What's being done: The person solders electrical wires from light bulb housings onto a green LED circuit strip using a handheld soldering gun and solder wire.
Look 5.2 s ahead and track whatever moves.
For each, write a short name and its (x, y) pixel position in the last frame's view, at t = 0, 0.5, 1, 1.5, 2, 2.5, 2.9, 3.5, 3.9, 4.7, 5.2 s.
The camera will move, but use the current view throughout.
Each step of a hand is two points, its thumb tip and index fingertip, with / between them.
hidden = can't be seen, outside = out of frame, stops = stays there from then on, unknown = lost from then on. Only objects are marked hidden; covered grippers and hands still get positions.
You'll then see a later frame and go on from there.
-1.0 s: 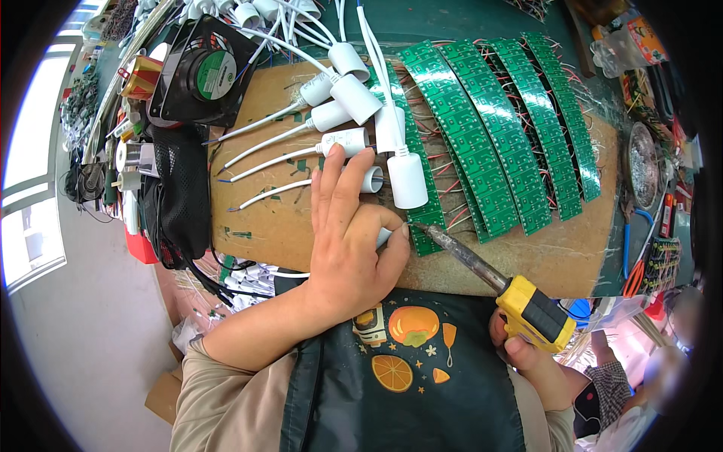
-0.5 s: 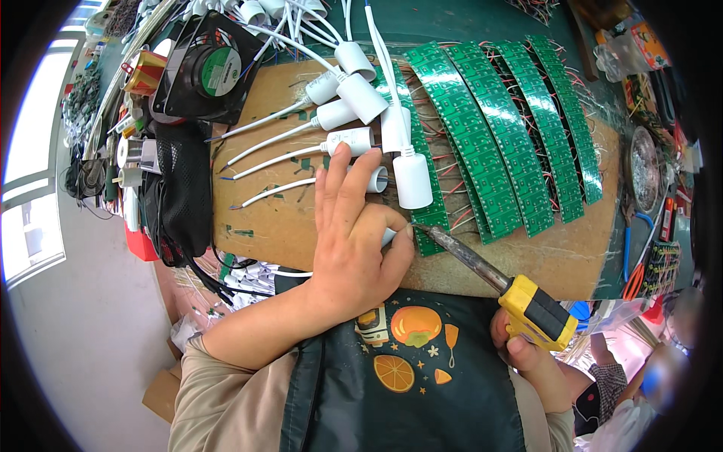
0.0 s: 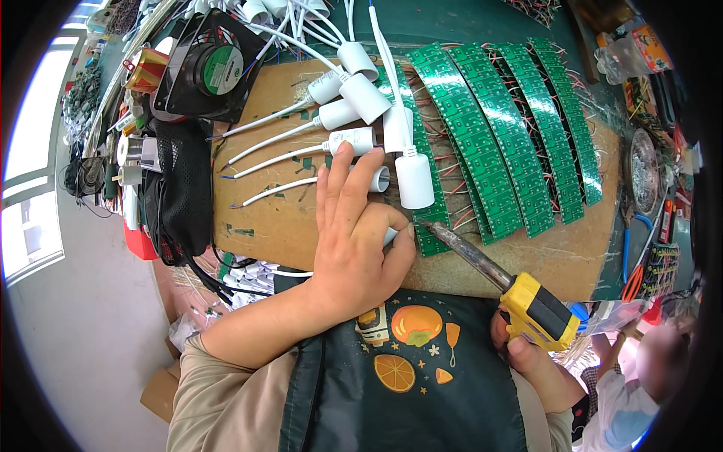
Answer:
yellow soldering gun: (533, 307) (532, 304) (571, 296) (592, 272) (591, 270) (584, 268) (585, 264) (591, 268) (573, 294) (532, 324) (530, 322)
white bulb housing with wire: (386, 236) (387, 235) (385, 236) (384, 236) (376, 226) (379, 207) stops
white bulb housing with wire: hidden hidden hidden hidden hidden outside outside (402, 48) (403, 241) (385, 246) (384, 244)
left hand: (396, 228)/(393, 224) (395, 228)/(394, 223) (397, 228)/(393, 224) (394, 228)/(393, 223) (367, 240)/(367, 208) (355, 126)/(346, 86) outside unknown
right hand: (505, 346)/(498, 320) (503, 346)/(496, 313) (542, 349)/(538, 264) (559, 314)/(558, 243) (560, 313)/(558, 242) (555, 312)/(553, 242) (553, 305)/(553, 237) (556, 311)/(556, 240) (533, 343)/(537, 266) (504, 358)/(503, 353) (501, 355)/(499, 344)

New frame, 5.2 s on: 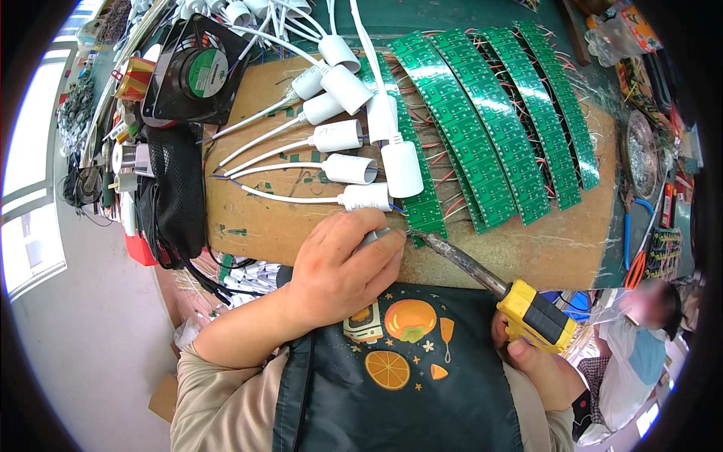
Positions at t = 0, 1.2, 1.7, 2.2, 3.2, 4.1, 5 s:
yellow soldering gun: (531, 313) (537, 313) (537, 314) (533, 313) (660, 248) (643, 211) (654, 215)
green circuit strip with attached bulb housings: (404, 136) (404, 136) (404, 136) (404, 136) (404, 136) (399, 134) (240, 92)
white bulb housing with wire: (367, 198) (367, 198) (367, 198) (367, 198) (367, 198) (365, 199) (181, 230)
white bulb housing with wire: (373, 237) (376, 239) (377, 240) (379, 242) (365, 240) (374, 249) (257, 330)
left hand: (389, 247)/(402, 236) (389, 249)/(403, 237) (390, 251)/(404, 239) (388, 253)/(403, 239) (385, 250)/(396, 240) (273, 164)/(279, 94) (92, 135)/(61, 77)
right hand: (502, 348)/(500, 337) (508, 348)/(504, 338) (510, 350)/(506, 340) (507, 347)/(505, 340) (651, 272)/(635, 224) (640, 249)/(628, 231) (617, 281)/(628, 243)

